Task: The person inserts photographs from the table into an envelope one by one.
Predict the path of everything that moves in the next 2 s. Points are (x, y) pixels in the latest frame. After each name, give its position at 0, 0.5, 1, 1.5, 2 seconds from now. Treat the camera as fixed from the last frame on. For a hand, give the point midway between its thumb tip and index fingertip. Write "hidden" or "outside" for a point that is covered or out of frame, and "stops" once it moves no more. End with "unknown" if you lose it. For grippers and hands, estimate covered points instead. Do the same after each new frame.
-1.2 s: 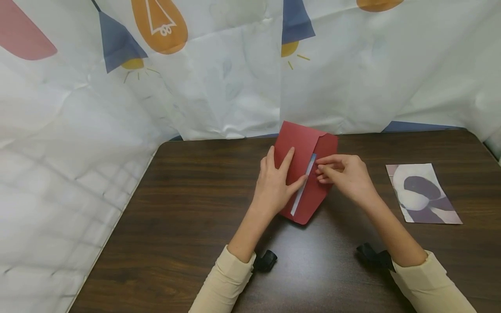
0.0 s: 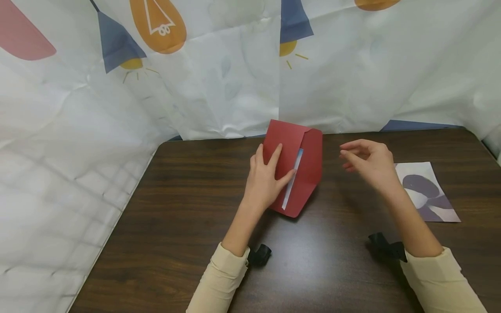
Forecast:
right hand: (337, 150) (352, 145) (366, 149) (379, 151) (392, 154)

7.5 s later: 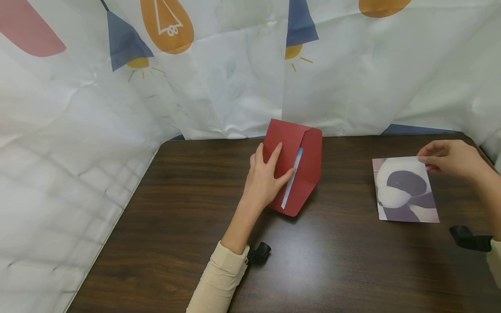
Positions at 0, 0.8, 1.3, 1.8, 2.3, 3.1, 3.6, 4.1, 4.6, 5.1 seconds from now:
panda photograph: (404, 190) (394, 187) (388, 187) (384, 188) (381, 188) (370, 187) (364, 186) (360, 186) (352, 184) (345, 184)
right hand: (419, 158) (411, 156) (407, 156) (402, 157) (402, 157) (392, 157) (386, 156) (382, 155) (373, 154) (365, 154)

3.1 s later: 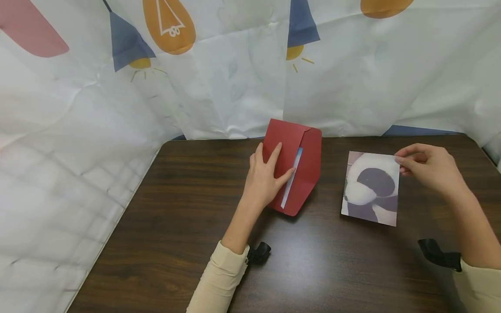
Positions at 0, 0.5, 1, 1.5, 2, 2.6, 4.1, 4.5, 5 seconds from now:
panda photograph: (371, 188) (365, 187) (361, 187) (354, 185) (347, 185) (338, 186) (325, 185) stops
right hand: (393, 158) (388, 157) (383, 156) (375, 155) (366, 155) (357, 156) (349, 160) (347, 161) (345, 161)

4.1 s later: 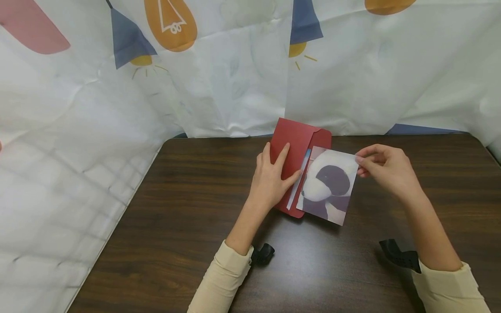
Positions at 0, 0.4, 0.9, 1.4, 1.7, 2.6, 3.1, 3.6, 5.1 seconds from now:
red envelope: (298, 166) (299, 167) (300, 168) (301, 168) (302, 168) (302, 168) (305, 169) (309, 171) (312, 173)
panda photograph: (327, 184) (326, 185) (324, 185) (321, 186) (318, 186) (316, 189) stops
left hand: (287, 158) (288, 158) (289, 159) (291, 160) (291, 160) (292, 160) (295, 162) (298, 163) (302, 165)
right hand: (352, 159) (349, 160) (347, 160) (343, 160) (340, 161) (334, 164) (334, 163) (331, 163) (324, 163)

